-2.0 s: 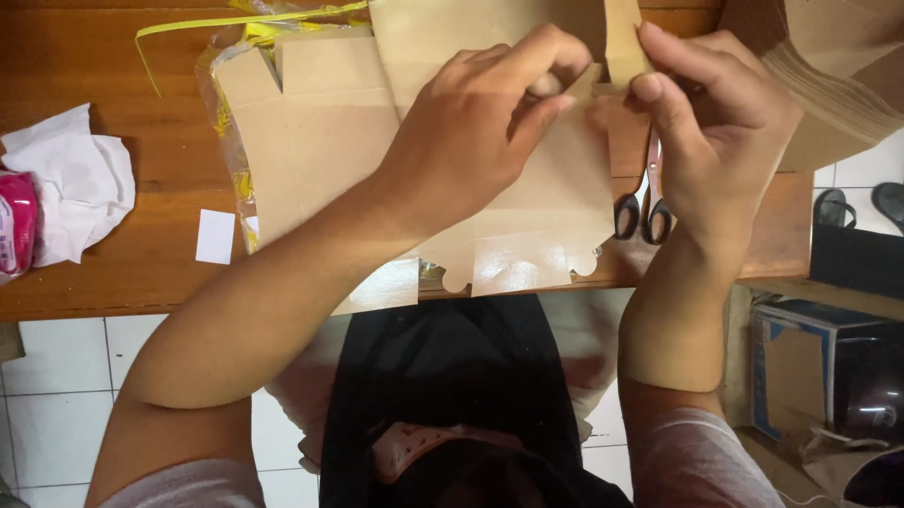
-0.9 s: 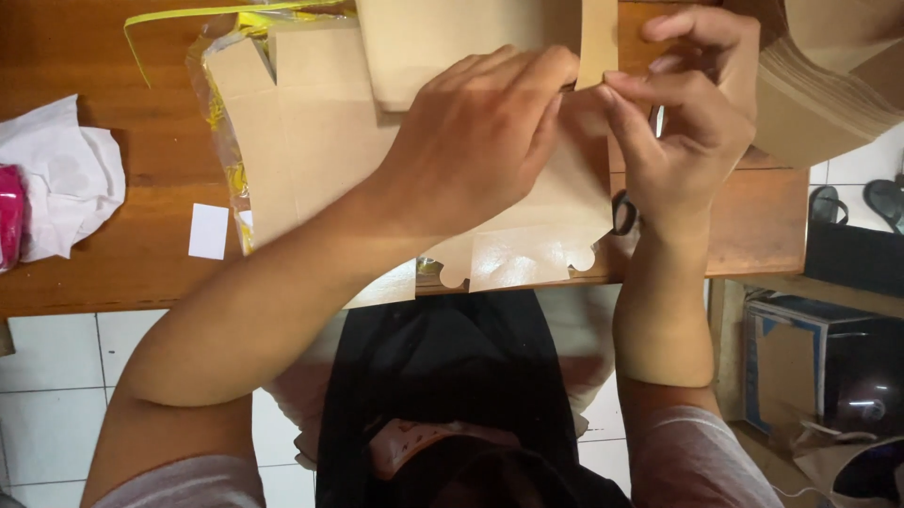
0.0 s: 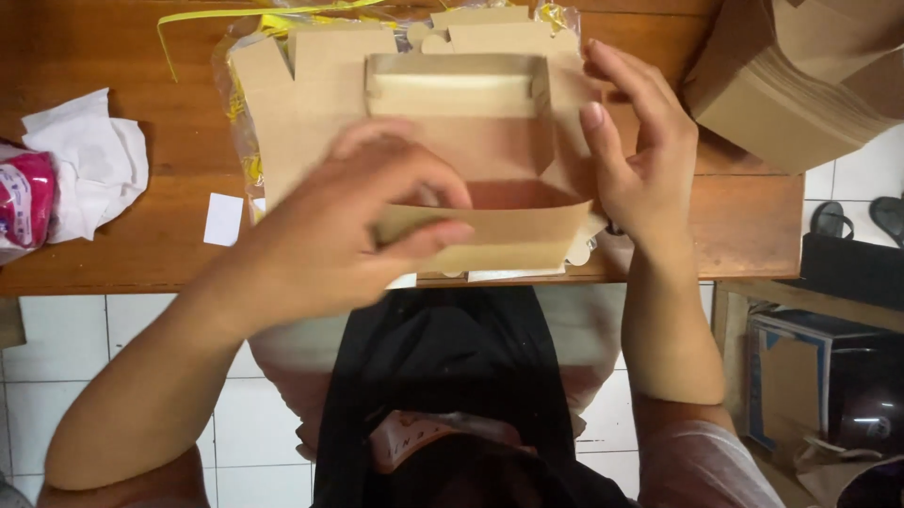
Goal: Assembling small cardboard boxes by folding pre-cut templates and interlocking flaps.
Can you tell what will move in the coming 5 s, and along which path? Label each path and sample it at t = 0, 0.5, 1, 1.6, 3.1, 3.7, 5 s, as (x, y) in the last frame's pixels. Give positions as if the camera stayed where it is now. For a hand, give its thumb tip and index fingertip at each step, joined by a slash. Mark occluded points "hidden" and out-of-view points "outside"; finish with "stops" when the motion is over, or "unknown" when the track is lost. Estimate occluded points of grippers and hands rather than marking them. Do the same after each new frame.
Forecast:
folded brown cardboard box: (480, 162) (470, 196) (473, 193) (475, 197) (470, 185) (462, 168) (719, 145)
left hand: (462, 227)/(453, 199) (364, 135)/(366, 81) (410, 185)/(390, 93) (407, 183)/(392, 97) (430, 154)/(412, 63) (422, 132)/(398, 63) (663, 125)/(641, 107)
right hand: (589, 100)/(592, 48) (561, 118)/(562, 52) (547, 151)/(536, 95) (535, 162)/(530, 101) (490, 118)/(479, 57) (537, 144)/(561, 144) (793, 129)/(849, 145)

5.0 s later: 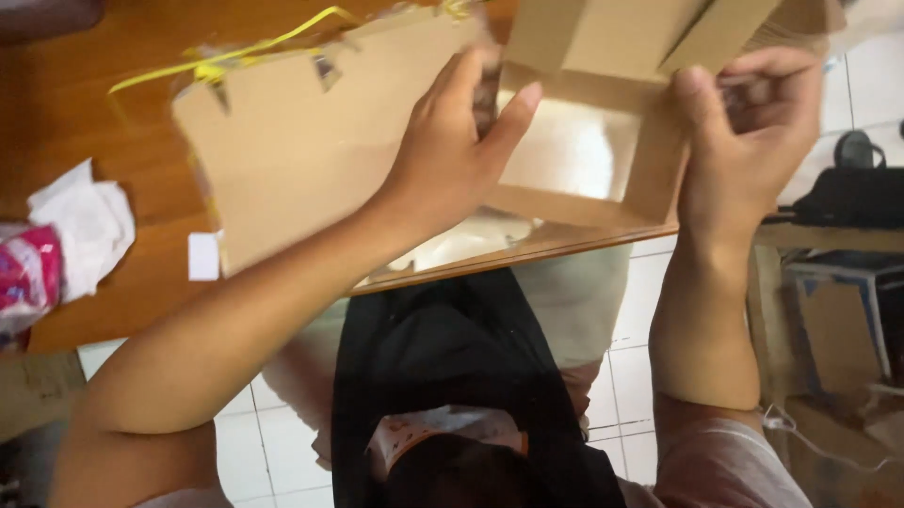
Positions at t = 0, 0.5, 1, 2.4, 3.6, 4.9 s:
folded brown cardboard box: (600, 99) outside (741, 4) outside hidden hidden
flat die-cut cardboard template: (353, 148) (353, 148) (353, 148) (362, 156) (350, 164) (357, 167)
right hand: (687, 67)/(738, 71) outside (843, 3)/(824, 45) (797, 34)/(830, 14) (313, 298)/(297, 259) (318, 246)/(311, 144)

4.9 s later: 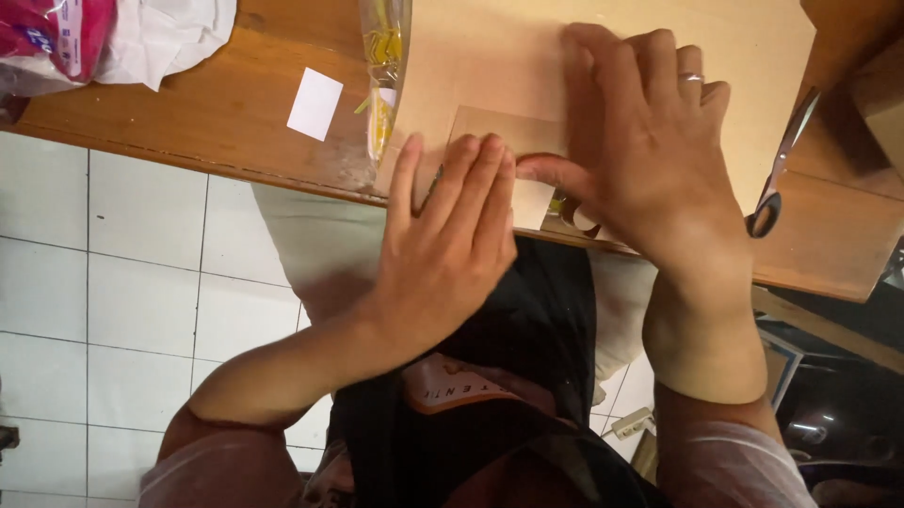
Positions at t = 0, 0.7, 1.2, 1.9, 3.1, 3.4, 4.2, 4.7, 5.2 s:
flat die-cut cardboard template: (565, 85) (579, 77) (576, 80) (580, 81) (571, 84) (567, 80) (586, 85) stops
left hand: (505, 201)/(509, 158) (535, 132)/(514, 133) (545, 143)/(526, 123) (542, 148)/(524, 125) (538, 160)/outside outside outside outside outside
right hand: (511, 167)/(583, 39) outside outside outside (578, 32)/outside outside (505, 13)/outside (483, 35)/outside (486, 39)/outside

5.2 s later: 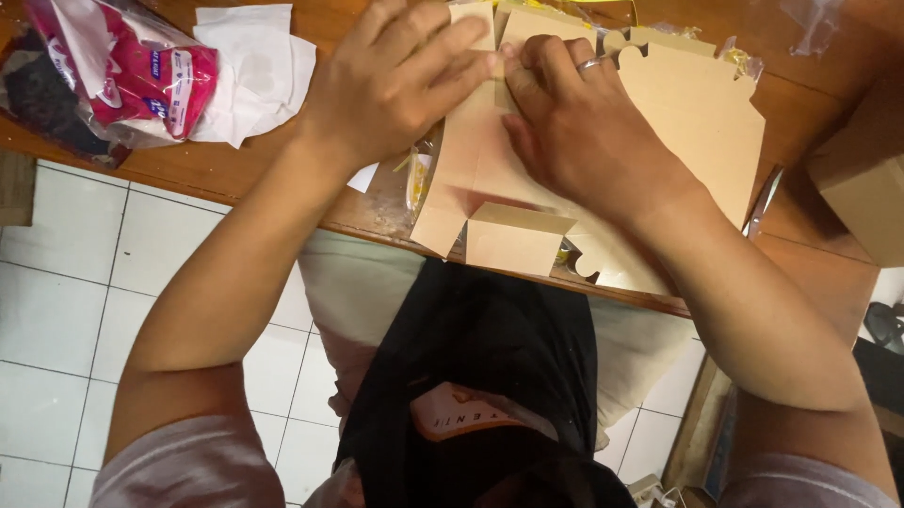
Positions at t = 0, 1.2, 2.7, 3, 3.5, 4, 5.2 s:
left hand: (482, 54)/(479, 61) (437, 274)/(462, 201) (446, 187)/(428, 166) (435, 199)/(440, 124) (547, 235)/(588, 212) (545, 235)/(588, 205) (552, 240)/(604, 227)
right hand: (508, 118)/(505, 49) (500, 232)/(508, 91) (528, 233)/(542, 94) (626, 204)/(672, 111) (621, 98)/(640, 31) (621, 85)/(637, 88) (634, 187)/(674, 114)

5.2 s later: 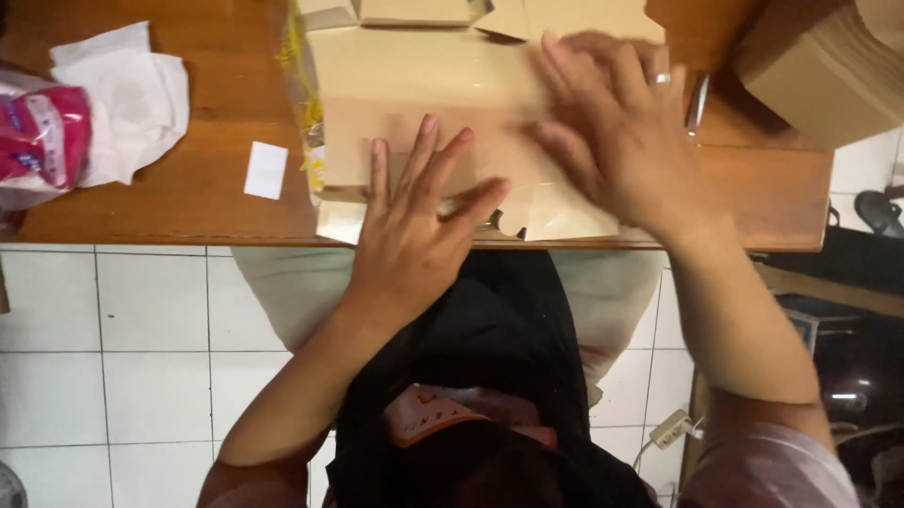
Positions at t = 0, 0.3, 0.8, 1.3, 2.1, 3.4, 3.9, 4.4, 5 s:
flat die-cut cardboard template: (487, 99) (503, 105) (515, 111) (505, 110) (497, 110) (497, 102) (491, 103) stops
left hand: (471, 205)/(511, 179) (525, 245)/(519, 182) (531, 217)/(514, 210) (518, 202)/(503, 193) (528, 242)/(510, 185) (554, 178)/(564, 109) (619, 234)/(585, 181) (613, 239)/(589, 176) (619, 229)/(588, 176)
right hand: (534, 130)/(549, 42) (540, 257)/(542, 161) (550, 257)/(552, 199) (524, 198)/(542, 185) (520, 196)/(552, 139) (583, 174)/(630, 101) (596, 124)/(632, 55) (571, 17)/outside (552, 21)/outside

